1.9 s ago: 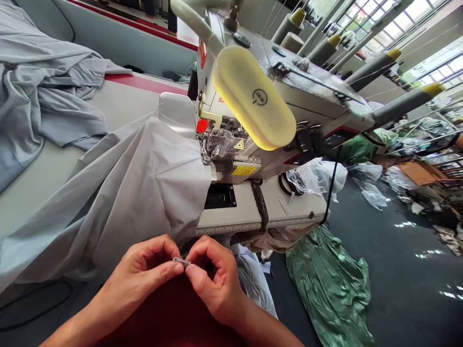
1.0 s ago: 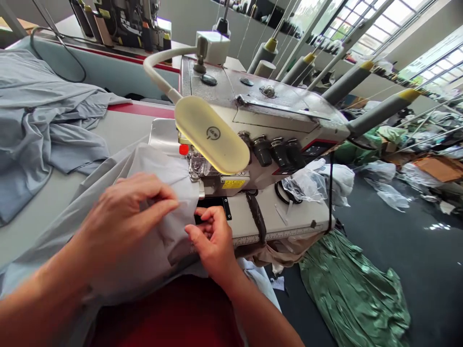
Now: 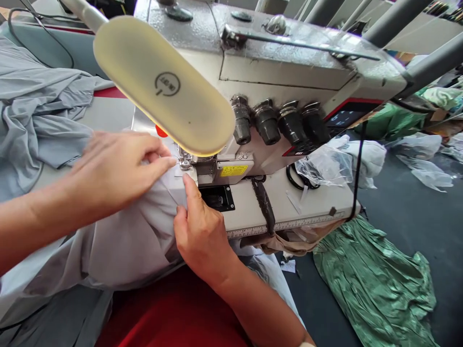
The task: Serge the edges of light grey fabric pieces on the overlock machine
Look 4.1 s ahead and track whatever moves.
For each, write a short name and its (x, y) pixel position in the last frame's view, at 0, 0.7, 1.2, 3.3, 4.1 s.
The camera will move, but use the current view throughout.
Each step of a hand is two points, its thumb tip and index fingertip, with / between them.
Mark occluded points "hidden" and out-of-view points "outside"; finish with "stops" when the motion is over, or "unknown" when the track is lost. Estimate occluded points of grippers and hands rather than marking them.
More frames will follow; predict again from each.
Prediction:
light grey fabric garment piece: (134, 236) (137, 236) (139, 235) (143, 226) (136, 227)
left hand: (170, 160)/(162, 163) (161, 185)/(180, 178) (165, 179)/(183, 177) (157, 166)/(180, 176) (158, 176)/(180, 176)
right hand: (184, 208)/(184, 173) (186, 207)/(187, 175) (182, 209)/(180, 186) (186, 203)/(185, 171) (187, 203)/(183, 176)

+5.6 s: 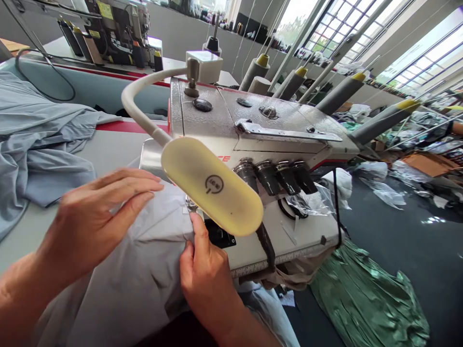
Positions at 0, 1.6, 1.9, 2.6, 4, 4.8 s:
light grey fabric garment piece: (134, 270) (167, 289) (173, 299) (173, 299) (175, 289) (172, 290)
left hand: (149, 196)/(165, 195) (167, 233)/(150, 257) (176, 239)/(180, 233) (174, 231)/(176, 230) (182, 229)/(175, 247) (185, 230)/(199, 232)
right hand: (193, 245)/(188, 222) (197, 244)/(192, 216) (196, 242)/(194, 214) stops

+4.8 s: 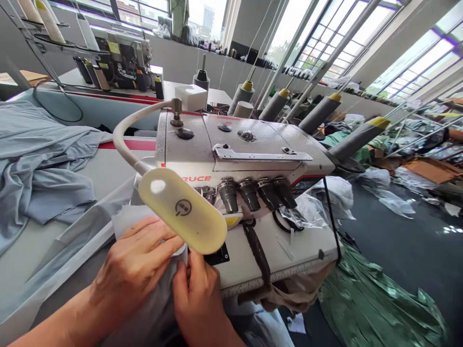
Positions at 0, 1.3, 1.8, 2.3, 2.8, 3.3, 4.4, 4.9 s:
light grey fabric garment piece: (156, 308) (152, 313) (147, 288) (144, 282) (147, 277) (154, 278) (153, 279) (152, 283)
left hand: (171, 247)/(185, 248) (167, 249)/(185, 245) (153, 235)/(162, 238) (148, 233)/(164, 229) (147, 236)/(167, 237) (160, 241)/(158, 254) (156, 243)/(177, 240) (158, 243)/(171, 244)
right hand: (186, 264)/(186, 230) (190, 252)/(180, 233) (194, 250)/(183, 245) (195, 250)/(182, 255) (194, 251)/(182, 251) (197, 252)/(183, 227) (197, 250)/(184, 236) (195, 249)/(185, 225)

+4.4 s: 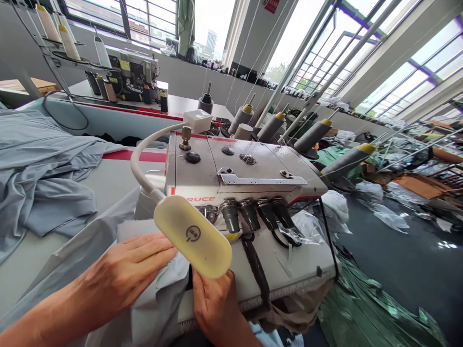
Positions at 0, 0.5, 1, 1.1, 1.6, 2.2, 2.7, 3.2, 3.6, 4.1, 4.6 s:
light grey fabric garment piece: (156, 299) (155, 303) (143, 307) (143, 311) (146, 336) (136, 249) (138, 251) (143, 336) (145, 325) (122, 314) (112, 297)
left hand: (160, 261)/(180, 257) (162, 262)/(173, 261) (164, 252)/(177, 255) (163, 260)/(176, 264) (170, 263)/(171, 275) (169, 295)/(186, 282) (166, 302)/(183, 290) (170, 258)/(183, 259) (172, 258)/(185, 261) (135, 230)/(145, 217) outside
right hand: (198, 267)/(185, 252) (196, 266)/(187, 241) (187, 279)/(183, 280) (175, 289)/(172, 296) (177, 294)/(173, 312) (181, 293)/(183, 318) (184, 298)/(189, 267) (184, 295)/(183, 260) (184, 292)/(185, 260) outside outside

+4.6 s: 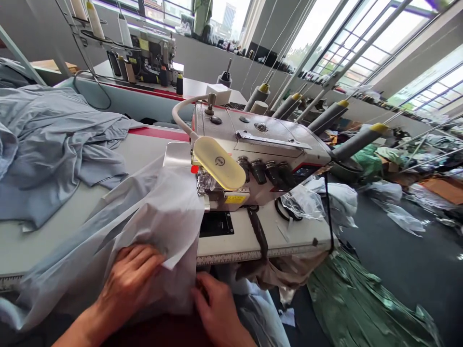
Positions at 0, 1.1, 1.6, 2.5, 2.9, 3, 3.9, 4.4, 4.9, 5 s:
light grey fabric garment piece: (148, 229) (168, 252) (178, 248) (164, 237) (124, 225) (124, 228) (105, 302) outside outside outside
left hand: (156, 261)/(165, 263) (186, 210)/(196, 207) (185, 212)/(201, 207) (171, 195)/(176, 185) (87, 156)/(89, 148) (101, 135)/(104, 119) outside unknown
right hand: (196, 292)/(192, 296) (196, 263)/(206, 284) (202, 260)/(211, 281) (197, 222)/(196, 229) (140, 289)/(141, 285) (111, 331)/(113, 320) outside outside unknown

